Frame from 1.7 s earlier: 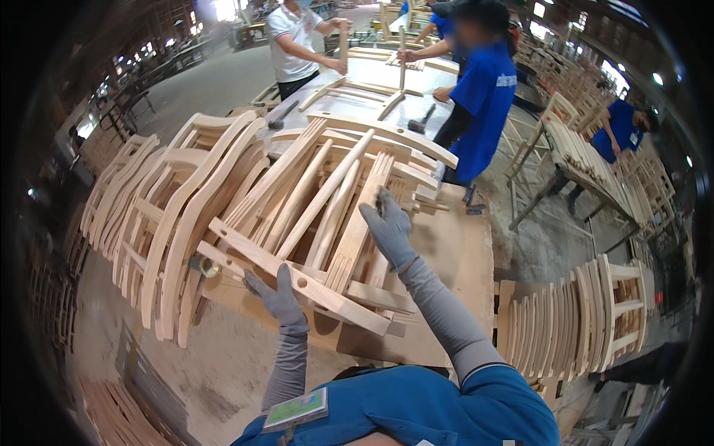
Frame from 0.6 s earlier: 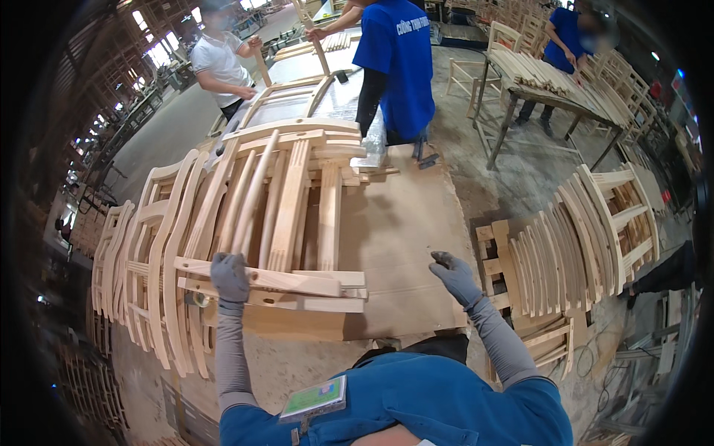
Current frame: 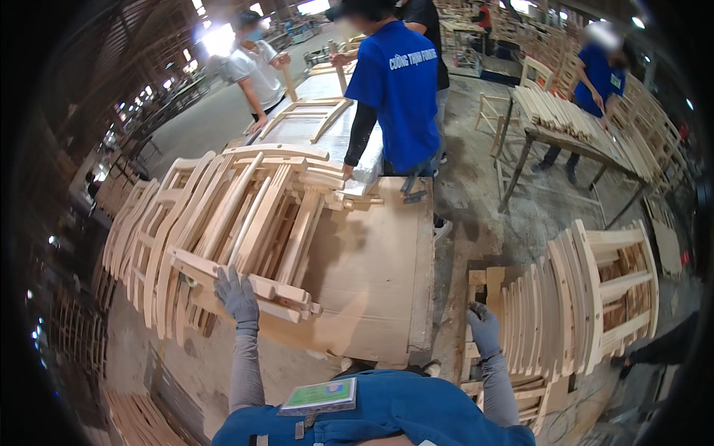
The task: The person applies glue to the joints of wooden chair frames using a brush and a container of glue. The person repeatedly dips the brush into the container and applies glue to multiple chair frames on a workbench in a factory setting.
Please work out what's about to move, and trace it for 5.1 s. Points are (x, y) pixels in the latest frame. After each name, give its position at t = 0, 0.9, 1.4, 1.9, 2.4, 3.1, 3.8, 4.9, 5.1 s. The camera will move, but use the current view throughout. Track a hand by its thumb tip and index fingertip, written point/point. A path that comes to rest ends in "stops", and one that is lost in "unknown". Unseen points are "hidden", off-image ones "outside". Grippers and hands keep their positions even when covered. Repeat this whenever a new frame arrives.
glue cup with flat metal tab: (192, 275) (192, 275) (192, 275) (192, 275) (192, 275) (192, 275) (203, 279) (153, 279) (138, 263)
thin glue brush: hidden hidden hidden hidden hidden (215, 288) (166, 280) (191, 250) (197, 253)
left hand: (244, 278)/(230, 266) (282, 395)/(272, 389) (249, 402)/(250, 405) (217, 351)/(221, 352) (195, 313)/(198, 314) (187, 291)/(192, 290) (197, 289)/(195, 286) (168, 290)/(163, 277) (138, 257)/(155, 248)
right hand: (467, 312)/(469, 303) (374, 353)/(377, 343) (282, 353)/(284, 347) (232, 327)/(238, 325) (205, 309)/(207, 309) (213, 286)/(219, 288) (165, 282)/(166, 278) (191, 254)/(191, 247) (196, 257)/(197, 251)

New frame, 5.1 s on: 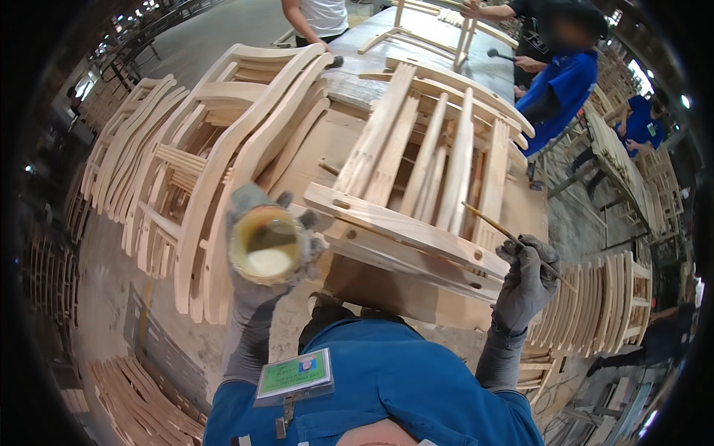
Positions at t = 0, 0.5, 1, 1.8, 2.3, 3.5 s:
glue cup with flat metal tab: (269, 245) (426, 234) (398, 248) (160, 302) (218, 281) (408, 235)
thin glue brush: (520, 245) (571, 300) (548, 281) (314, 286) (266, 346) (532, 270)
left hand: (232, 220)/(290, 200) (373, 200)/(425, 200) (352, 221)/(398, 211) (151, 290)/(175, 273) (188, 251)/(234, 240) (355, 205)/(400, 194)
right hand: (527, 253)/(531, 244) (574, 306)/(580, 301) (555, 283)/(552, 277) (318, 291)/(318, 279) (248, 332)/(243, 324) (545, 265)/(539, 261)

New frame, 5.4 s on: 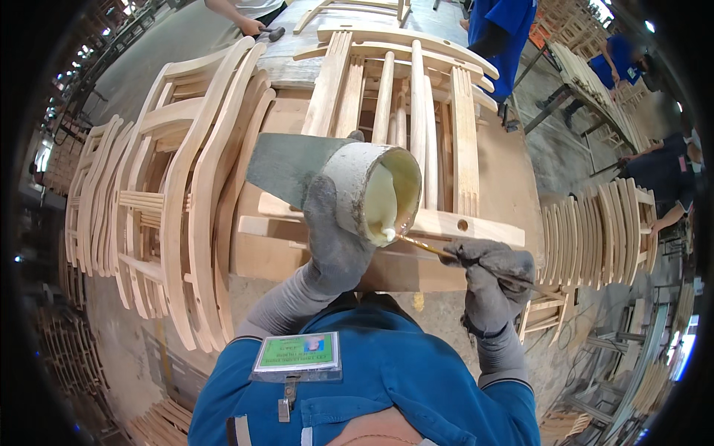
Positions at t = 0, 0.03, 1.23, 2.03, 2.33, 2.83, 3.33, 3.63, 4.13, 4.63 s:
glue cup with flat metal tab: (373, 192) (370, 187) (228, 146) (247, 127) (240, 137) (236, 134) (219, 142) (210, 156) (210, 157) (203, 163)
thin glue brush: (474, 265) (473, 260) (462, 15) (335, 76) (334, 125) (333, 169) outside (380, 2) outside outside
left hand: (312, 182)/(352, 142) (312, 175)/(350, 138) (189, 144)/(217, 124) (199, 129)/(234, 103) (209, 141)/(230, 107) (188, 146)/(224, 104) (184, 148)/(207, 124) (178, 160)/(199, 139) (179, 162)/(200, 140) (172, 167)/(194, 145)
right hand: (467, 268)/(482, 254) (468, 263)/(482, 249) (447, 15)/(455, 18) (342, 72)/(350, 57) (305, 146)/(309, 123) (331, 176)/(341, 154) outside outside/(376, 0) outside/(364, 2) outside/(350, 3)

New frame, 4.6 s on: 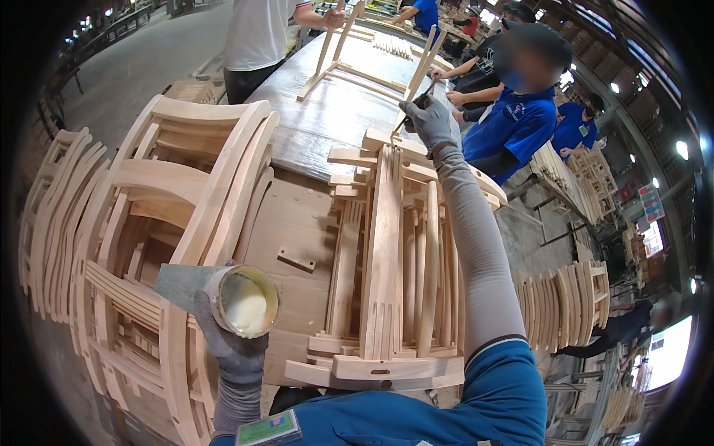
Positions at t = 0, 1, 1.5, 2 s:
glue cup with flat metal tab: (243, 301) (384, 416) (388, 439) (308, 399)
thin glue brush: (415, 105) (471, 438) (475, 440) (454, 366)
left hand: (197, 298)/(225, 270) outside/(342, 382) outside/(345, 417) (277, 418)/(266, 385)
right hand: (406, 104)/(413, 110) (463, 438)/(475, 443) (480, 440)/(489, 431) (441, 369)/(442, 363)

